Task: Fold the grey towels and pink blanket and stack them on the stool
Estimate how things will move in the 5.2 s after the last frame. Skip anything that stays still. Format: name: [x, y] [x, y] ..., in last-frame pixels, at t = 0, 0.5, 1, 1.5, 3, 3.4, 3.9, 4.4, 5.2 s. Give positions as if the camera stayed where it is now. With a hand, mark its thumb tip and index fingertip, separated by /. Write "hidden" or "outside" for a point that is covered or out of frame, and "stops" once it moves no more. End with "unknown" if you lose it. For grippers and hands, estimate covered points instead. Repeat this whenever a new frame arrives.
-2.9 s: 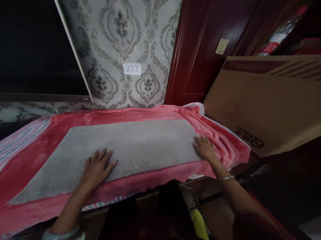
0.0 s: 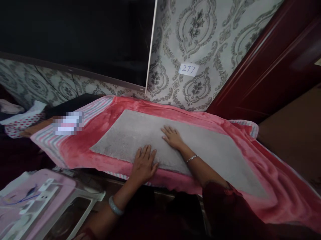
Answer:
left hand: [156, 162]/[155, 150] [146, 161]/[148, 153] [138, 160]/[138, 149] [107, 150]/[111, 145] [126, 149]/[123, 141] [121, 153]/[122, 145] [123, 151]/[122, 145] [122, 148]/[122, 143] [123, 146]/[123, 142]
right hand: [162, 137]/[161, 130] [152, 140]/[147, 133] [151, 129]/[150, 123] [129, 146]/[124, 139] [130, 121]/[130, 117] [124, 121]/[124, 117] [126, 118]/[125, 114] [151, 128]/[149, 123] [161, 149]/[157, 139]

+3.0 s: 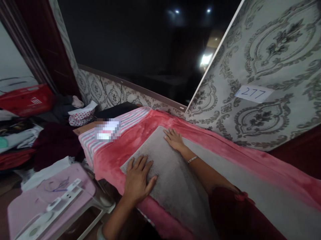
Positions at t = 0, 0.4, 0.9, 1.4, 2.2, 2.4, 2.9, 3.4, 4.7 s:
left hand: [155, 175]/[154, 162] [151, 181]/[153, 170] [152, 178]/[152, 168] [152, 174]/[152, 165] [154, 170]/[153, 164] [155, 170]/[154, 164] [161, 157]/[161, 153] [176, 165]/[175, 158] [176, 158]/[174, 146]
right hand: [163, 137]/[163, 132] [157, 136]/[157, 130] [159, 133]/[158, 127] [185, 153]/[183, 145] [199, 192]/[193, 173] [202, 191]/[197, 173] [208, 179]/[204, 166] [208, 181]/[203, 169] outside

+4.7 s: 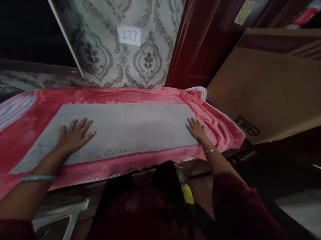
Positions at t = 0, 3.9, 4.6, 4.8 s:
grey towel: [125, 129] [156, 128] stops
left hand: [92, 131]/[89, 122] [113, 123]/[112, 124] [120, 135]/[111, 124] [119, 134]/[111, 124]
right hand: [186, 125]/[186, 120] [198, 126]/[199, 122] [158, 137]/[154, 127] [157, 132]/[156, 122]

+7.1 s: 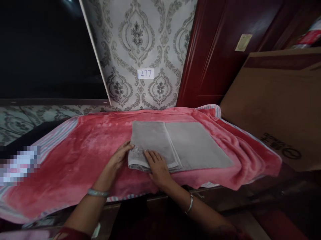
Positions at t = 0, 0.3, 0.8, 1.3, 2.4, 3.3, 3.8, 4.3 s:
grey towel: [175, 145] [172, 146] [166, 138] [152, 149] stops
left hand: [136, 147]/[136, 142] [137, 138]/[136, 139] [134, 121]/[134, 117] [117, 141]/[115, 138] [150, 137]/[150, 135] [154, 133]/[152, 127] [154, 133]/[151, 128] [157, 141]/[152, 132]
right hand: [149, 170]/[143, 152] [156, 168]/[148, 154] [162, 152]/[150, 138] [131, 185]/[126, 170] [189, 155]/[184, 152] [189, 156]/[184, 153] [190, 156]/[185, 152] [204, 153]/[204, 148]

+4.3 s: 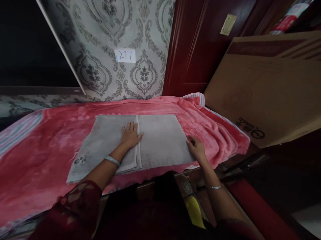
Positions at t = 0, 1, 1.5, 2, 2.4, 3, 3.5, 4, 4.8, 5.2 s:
grey towel: [137, 141] [121, 144] stops
left hand: [141, 133]/[136, 124] [119, 120]/[127, 123] [117, 133]/[115, 132] [108, 140]/[109, 139] [107, 148]/[109, 139] [106, 152]/[103, 141] [130, 136]/[132, 128] [120, 125]/[117, 120] [112, 148]/[117, 138] [110, 151]/[112, 141]
right hand: [187, 141]/[187, 136] [129, 124]/[127, 118] [142, 133]/[141, 130] [150, 136]/[149, 134] [151, 137]/[150, 134] [147, 135]/[147, 131] [114, 170]/[109, 158] unknown

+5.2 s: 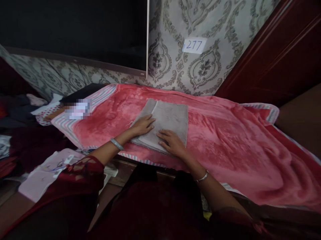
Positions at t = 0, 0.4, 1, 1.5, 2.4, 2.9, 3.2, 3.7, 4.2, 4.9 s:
grey towel: [163, 125] [163, 125] [163, 125] [161, 125] [194, 107] [175, 132] [176, 131] [176, 129] [177, 130] [178, 133]
left hand: [153, 127]/[155, 120] [148, 129]/[150, 121] [134, 126]/[131, 121] [138, 130]/[136, 127] [146, 115]/[144, 113] [156, 115]/[154, 114] [157, 114]/[155, 112] [153, 120]/[152, 120] [150, 128]/[148, 118] [171, 122]/[167, 113]
right hand: [158, 141]/[154, 135] [157, 141]/[154, 135] [152, 152]/[151, 137] [150, 146]/[150, 129] [235, 81]/[221, 69] [201, 129]/[195, 131] unknown

